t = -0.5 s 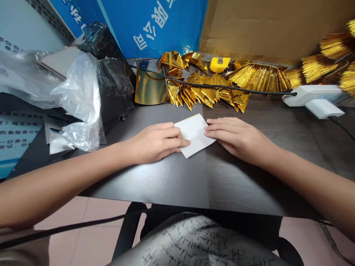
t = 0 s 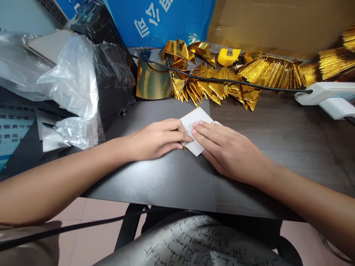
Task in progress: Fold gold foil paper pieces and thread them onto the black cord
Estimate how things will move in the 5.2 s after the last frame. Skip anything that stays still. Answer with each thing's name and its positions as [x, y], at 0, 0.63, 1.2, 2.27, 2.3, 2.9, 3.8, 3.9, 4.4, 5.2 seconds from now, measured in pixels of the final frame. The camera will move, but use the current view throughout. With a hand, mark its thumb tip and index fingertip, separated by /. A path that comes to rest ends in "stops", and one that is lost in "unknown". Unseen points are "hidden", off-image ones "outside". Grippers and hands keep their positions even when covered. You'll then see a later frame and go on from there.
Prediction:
left hand: [184, 147]/[193, 142] [180, 149]/[187, 148] [179, 149]/[185, 146] [177, 155]/[188, 148] [177, 155]/[188, 147] [177, 155]/[188, 147] [179, 159]/[183, 151] [179, 159]/[183, 152] [176, 164]/[184, 153] [175, 146]/[186, 131]
right hand: [202, 148]/[191, 133] [201, 145]/[187, 139] [200, 152]/[186, 139] [200, 158]/[186, 139] [199, 158]/[186, 139] [194, 152]/[186, 138] [208, 140]/[205, 119] [203, 147]/[196, 124] [206, 144]/[201, 123] [204, 142]/[192, 133]

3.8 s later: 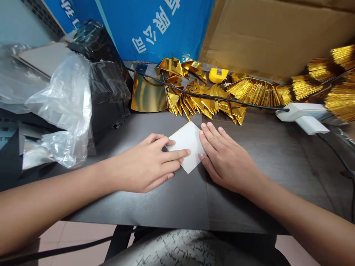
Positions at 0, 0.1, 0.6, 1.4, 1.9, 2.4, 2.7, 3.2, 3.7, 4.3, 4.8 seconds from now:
left hand: [174, 175]/[178, 165] [174, 174]/[177, 166] [170, 181]/[179, 168] [169, 161]/[181, 145] [175, 173]/[176, 157] [172, 149]/[179, 154] [183, 153]/[190, 149] [184, 161]/[195, 158] [178, 171]/[191, 163] stops
right hand: [201, 154]/[199, 133] [197, 162]/[190, 139] [199, 158]/[195, 137] [198, 157]/[187, 147] [196, 159]/[187, 154] [195, 159]/[186, 151] [195, 161]/[187, 154] [196, 161]/[189, 155] [198, 160]/[192, 153] stops

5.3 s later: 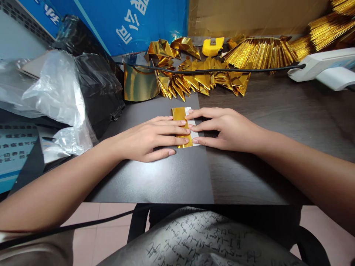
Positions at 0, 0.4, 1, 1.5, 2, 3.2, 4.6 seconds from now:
gold foil paper sheet with white back: [184, 127] [184, 127] [185, 128] [185, 127] [184, 128] [198, 191] [190, 92]
left hand: [174, 153]/[190, 145] [174, 154]/[190, 146] [173, 153]/[189, 146] [170, 152]/[182, 146] [165, 124]/[173, 116] [178, 218]/[185, 198] [183, 90]/[170, 101]
right hand: [195, 138]/[189, 133] [195, 139]/[190, 133] [192, 140]/[184, 132] [191, 141]/[183, 129] [190, 141]/[184, 130] [205, 177]/[194, 166] [202, 84]/[204, 85]

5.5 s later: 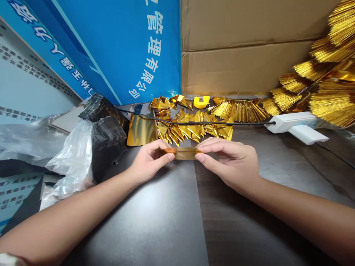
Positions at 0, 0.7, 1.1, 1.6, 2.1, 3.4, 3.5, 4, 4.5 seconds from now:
gold foil paper sheet with white back: [185, 153] [185, 158] [186, 154] [188, 168] [185, 175] [185, 184] stops
left hand: [176, 155]/[167, 157] [178, 160]/[173, 159] [178, 157]/[171, 158] [175, 167]/[177, 171] [179, 171]/[176, 170] [173, 177]/[177, 175] [174, 179]/[178, 175] [173, 188]/[177, 179] [171, 188]/[178, 183]
right hand: [197, 156]/[198, 157] [195, 165]/[197, 166] [198, 154]/[203, 156] [208, 170]/[204, 174] [191, 176]/[191, 174] [187, 180]/[184, 180] [186, 180]/[184, 180] [186, 182]/[179, 178] [185, 181]/[183, 181]

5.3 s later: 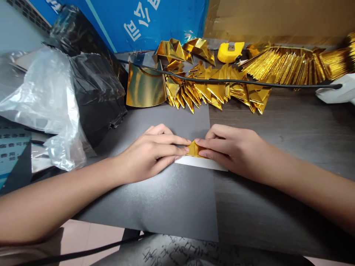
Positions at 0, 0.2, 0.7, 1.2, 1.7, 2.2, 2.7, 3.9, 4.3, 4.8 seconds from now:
gold foil paper sheet with white back: [198, 155] [198, 155] [198, 156] [198, 156] [198, 156] [197, 156] [194, 155] [195, 156] [189, 164] [194, 194]
left hand: [180, 156]/[190, 153] [181, 156]/[192, 154] [180, 156]/[192, 155] [181, 157]/[193, 154] [179, 156]/[191, 156] [178, 157]/[188, 157] [175, 162]/[185, 157] [179, 162]/[178, 159] [178, 160]/[181, 142] outside/[191, 217]
right hand: [201, 152]/[201, 153] [202, 148]/[203, 153] [201, 150]/[203, 152] [201, 150]/[195, 149] [201, 149]/[199, 152] [206, 159]/[190, 155] [210, 160]/[194, 152] [206, 156]/[192, 159] [203, 166]/[189, 157] [205, 184]/[200, 191]

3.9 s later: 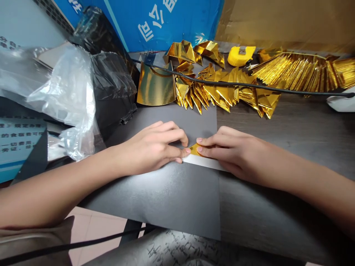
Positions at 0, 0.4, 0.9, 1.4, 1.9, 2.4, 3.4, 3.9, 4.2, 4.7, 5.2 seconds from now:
gold foil paper sheet with white back: [201, 155] [195, 163] [199, 192] [200, 162] [199, 157] [195, 156] [192, 154] stops
left hand: [185, 160]/[184, 158] [185, 158]/[188, 141] [206, 263]/[194, 214] [193, 188]/[186, 187] [191, 171]/[184, 166] [192, 164]/[182, 159] [189, 161]/[179, 157] [187, 157]/[178, 155] [187, 156]/[177, 155] [186, 155]/[176, 156] [185, 154]/[176, 155]
right hand: [212, 156]/[198, 158] [209, 165]/[194, 156] [210, 183]/[204, 190] [220, 159]/[208, 165] [210, 165]/[204, 169] [193, 167]/[201, 169] [195, 163]/[200, 167] [197, 160]/[205, 171] stops

